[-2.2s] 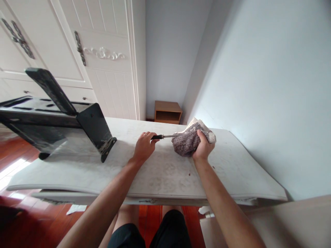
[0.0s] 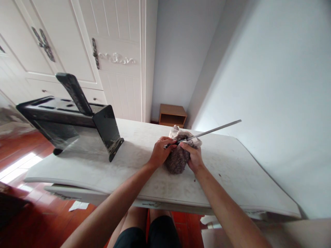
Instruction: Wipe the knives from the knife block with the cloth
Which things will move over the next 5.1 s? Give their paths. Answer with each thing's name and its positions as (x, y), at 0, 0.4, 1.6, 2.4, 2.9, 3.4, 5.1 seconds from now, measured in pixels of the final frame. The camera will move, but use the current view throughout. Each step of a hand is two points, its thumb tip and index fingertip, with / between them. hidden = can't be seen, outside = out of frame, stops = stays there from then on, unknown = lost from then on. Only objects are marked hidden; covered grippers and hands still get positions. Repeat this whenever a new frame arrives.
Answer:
black-handled honing steel: (199, 135) (195, 134) (192, 130) (191, 135) stops
gray-purple and white cloth: (179, 152) (183, 151) (187, 159) (182, 155) (181, 155) (179, 156) hidden
left hand: (176, 146)/(176, 142) (177, 151)/(179, 146) (178, 149)/(173, 149) (176, 153)/(176, 149) (174, 154)/(176, 148) (171, 153)/(170, 148) (178, 154)/(177, 154)
right hand: (181, 143)/(185, 137) (188, 140)/(189, 139) (186, 140)/(183, 142) (183, 142)/(180, 142) (180, 143)/(181, 144) (176, 147)/(178, 146) unknown

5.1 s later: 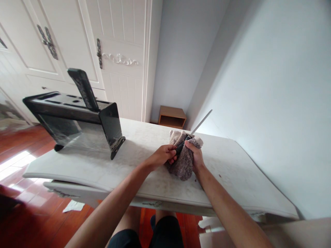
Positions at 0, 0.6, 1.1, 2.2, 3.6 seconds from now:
black-handled honing steel: (192, 134) (190, 134) (185, 133) (181, 133) (190, 138)
gray-purple and white cloth: hidden (185, 159) (181, 158) (184, 159) (190, 153)
left hand: (180, 153)/(178, 153) (179, 156)/(176, 153) (176, 142)/(174, 149) (177, 147)/(174, 152) (188, 158)/(184, 161)

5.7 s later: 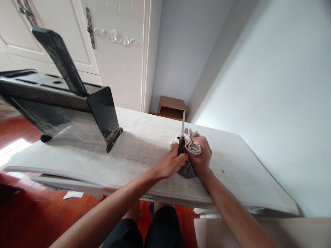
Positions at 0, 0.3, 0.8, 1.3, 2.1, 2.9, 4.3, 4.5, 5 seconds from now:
left hand: (188, 155)/(184, 152) (188, 156)/(184, 153) (186, 156)/(185, 152) (185, 154)/(182, 150) (176, 155)/(175, 151) (179, 157)/(177, 150) (184, 157)/(181, 153) (186, 157)/(183, 154) (186, 157)/(184, 155)

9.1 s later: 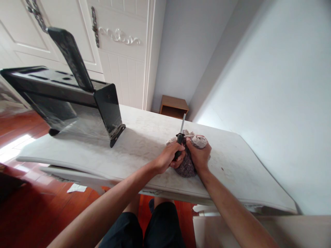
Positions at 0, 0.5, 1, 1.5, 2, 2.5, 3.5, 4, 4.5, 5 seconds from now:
black-handled honing steel: (182, 131) (181, 130) (184, 134) (185, 133) (178, 131) (174, 128) (181, 133) (181, 132) (184, 133) (183, 134)
gray-purple and white cloth: (188, 155) (187, 155) (187, 155) (187, 155) (186, 155) (186, 157) (186, 158) (186, 159) (188, 153) (194, 149)
left hand: (184, 148)/(182, 151) (185, 149)/(182, 151) (179, 155)/(177, 152) (182, 151)/(177, 156) (178, 147)/(174, 152) (175, 143)/(172, 149) (179, 149)/(176, 154) (176, 145)/(170, 151) (178, 152)/(174, 156) (185, 155)/(181, 159)
right hand: (187, 138)/(191, 138) (185, 139)/(189, 139) (185, 142)/(189, 141) (184, 142)/(189, 141) (185, 142)/(190, 140) (186, 143)/(188, 142) (183, 141)/(187, 142) (183, 141)/(187, 140) (192, 135)/(193, 136) (198, 133)/(202, 132)

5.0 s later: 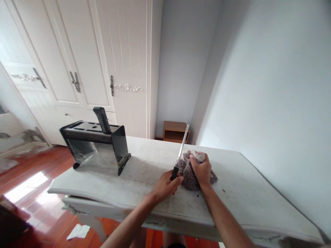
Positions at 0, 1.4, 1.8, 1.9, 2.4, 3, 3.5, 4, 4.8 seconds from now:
black-handled honing steel: (179, 157) outside outside outside outside (20, 96) (41, 93) (56, 90) (71, 86)
gray-purple and white cloth: (192, 171) hidden (171, 176) (162, 181) (139, 178) (138, 178) (137, 172) (137, 179) (137, 178)
left hand: (182, 177)/(180, 182) outside outside outside outside outside (35, 61)/(29, 62) (66, 70)/(46, 58) (79, 67)/(66, 59)

